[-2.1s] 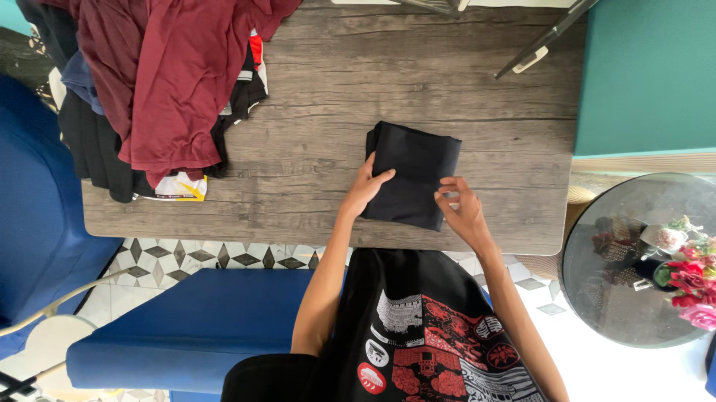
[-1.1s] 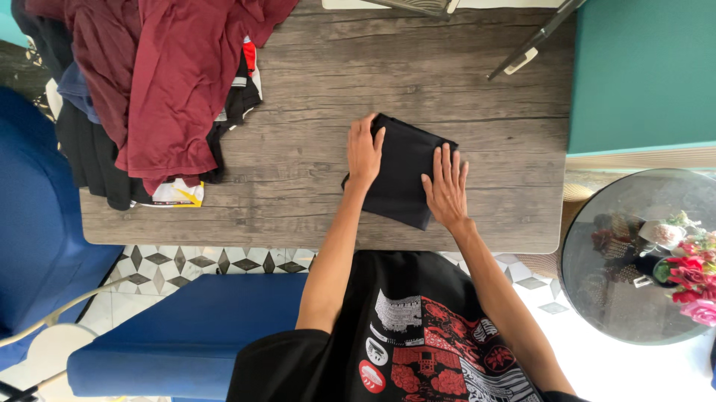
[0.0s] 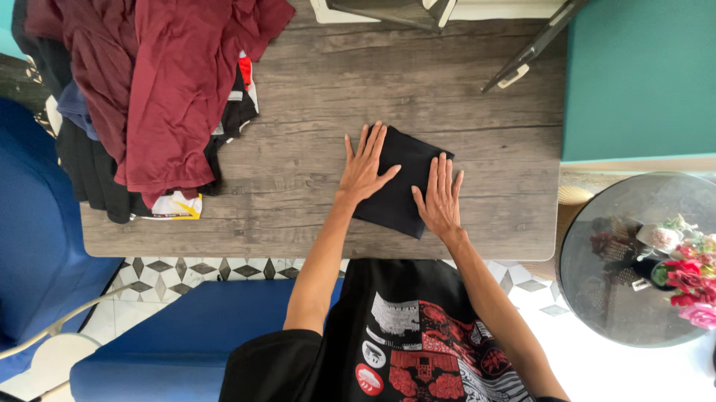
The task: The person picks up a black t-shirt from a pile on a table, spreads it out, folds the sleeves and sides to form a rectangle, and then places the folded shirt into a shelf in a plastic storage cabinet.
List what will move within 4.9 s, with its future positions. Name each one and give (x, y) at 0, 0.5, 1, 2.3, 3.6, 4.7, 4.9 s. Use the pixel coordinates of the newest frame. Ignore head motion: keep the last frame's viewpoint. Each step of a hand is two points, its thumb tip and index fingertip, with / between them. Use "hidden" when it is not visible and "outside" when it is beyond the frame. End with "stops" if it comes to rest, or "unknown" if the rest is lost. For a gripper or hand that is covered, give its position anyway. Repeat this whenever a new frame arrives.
black t-shirt: (402, 181) (405, 179) (400, 181) (390, 186) (393, 178) (386, 186) (388, 185)
left hand: (400, 166)/(382, 126) (382, 183)/(373, 152) (391, 136)/(393, 124) (367, 144)/(366, 135) (340, 198)/(335, 196) (341, 235)/(340, 205) (334, 220)/(336, 200)
right hand: (414, 187)/(437, 159) (415, 201)/(429, 174) (436, 184)/(448, 166) (415, 167)/(423, 162) (415, 214)/(422, 213) (340, 172)/(346, 142) (406, 189)/(418, 177)

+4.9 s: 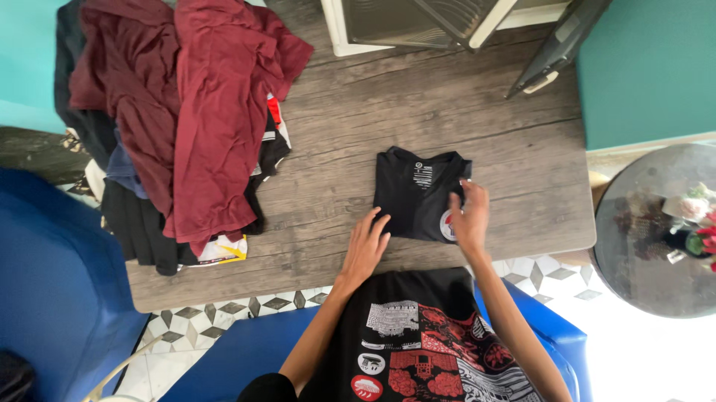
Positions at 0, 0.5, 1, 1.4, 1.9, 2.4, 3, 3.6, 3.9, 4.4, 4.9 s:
black t-shirt: (422, 194) (419, 191) (432, 180) stops
smoky translucent cabinet door: (559, 47) (559, 47) (559, 47) (559, 47) (559, 47) outside (609, 8) (599, 11) stops
smoky translucent cabinet door: (397, 25) (397, 25) (397, 25) (397, 25) (397, 25) (407, 3) (360, 49) (322, 50) (316, 49) stops
smoky translucent cabinet door with white handle: (459, 18) (459, 18) (459, 18) (459, 18) (459, 18) (459, 18) (459, 18) (459, 18) (459, 18) outside outside
left hand: (387, 235)/(385, 216) (405, 236)/(408, 209) (381, 225)/(369, 207) (389, 227)/(384, 204) (449, 208)/(444, 189) (519, 19)/outside (434, 82)/(377, 80) (357, 75)/(314, 65) (367, 73)/(341, 58) (287, 40)/(256, 27) (195, 27)/(156, 11)
right hand: (453, 194)/(463, 181) (447, 237)/(457, 210) (454, 242)/(463, 237) (457, 231)/(470, 206) (486, 192)/(485, 172) (504, 93)/(536, 47) (556, 99)/(595, 58) (569, 79)/(612, 44) (503, 64)/(522, 11) (371, 136)/(352, 89) (436, 138)/(432, 107)

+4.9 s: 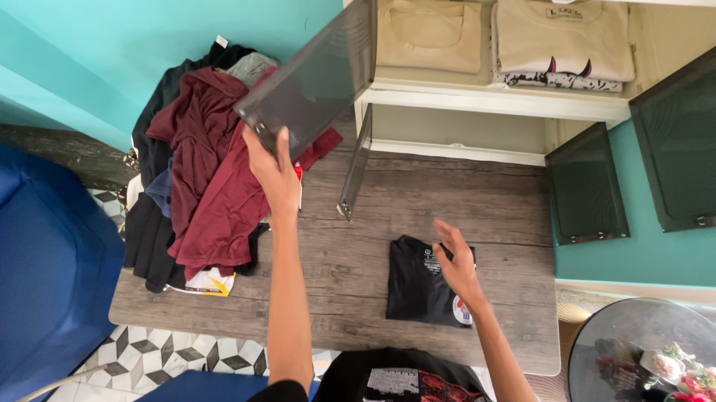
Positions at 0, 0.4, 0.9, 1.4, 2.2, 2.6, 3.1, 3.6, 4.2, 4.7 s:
black t-shirt: (430, 281) (430, 281) (430, 281) (430, 281) (438, 294) (436, 289) (455, 293) (458, 272) stops
smoky translucent cabinet door: (356, 163) (356, 163) (356, 163) (356, 163) (356, 163) (356, 163) (356, 163) (403, 161) (401, 163) (399, 167)
smoky translucent cabinet door with white handle: (311, 76) (302, 76) (319, 78) (438, 113) stops
left hand: (282, 131)/(262, 117) (276, 128)/(251, 113) (297, 140)/(263, 121) (340, 229)/(308, 217) (409, 297)/(396, 288) (409, 292)/(402, 288) (422, 284)/(413, 285) (362, 172)/(358, 160) (392, 150)/(388, 139) (399, 149)/(394, 140)
right hand: (434, 245)/(436, 220) (442, 252)/(443, 230) (444, 254)/(447, 232) (467, 283)/(472, 262) (468, 309)/(476, 310) (473, 299)/(478, 291) (491, 296)/(493, 287) (542, 186)/(561, 169) (537, 171)/(557, 152) (534, 170)/(556, 151)

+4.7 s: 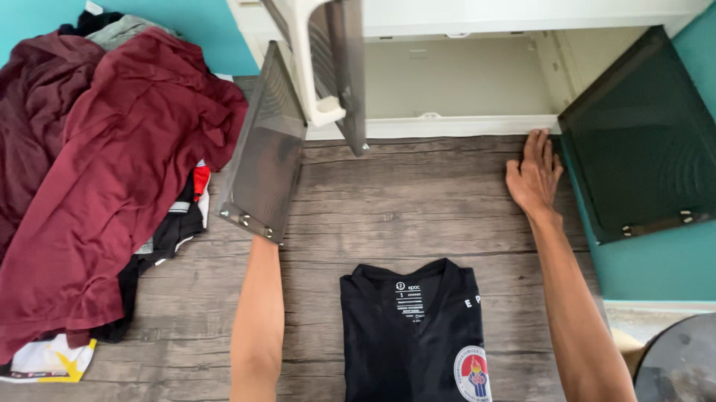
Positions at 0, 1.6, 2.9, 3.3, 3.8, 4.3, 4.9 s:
black t-shirt: (414, 337) (399, 218) outside outside outside outside outside
smoky translucent cabinet door: (265, 147) outside stops
left hand: (299, 147)/(292, 138) (337, 224)/(321, 205) outside outside outside outside outside
right hand: (513, 162)/(536, 131) (463, 227)/(466, 219) outside outside outside outside outside

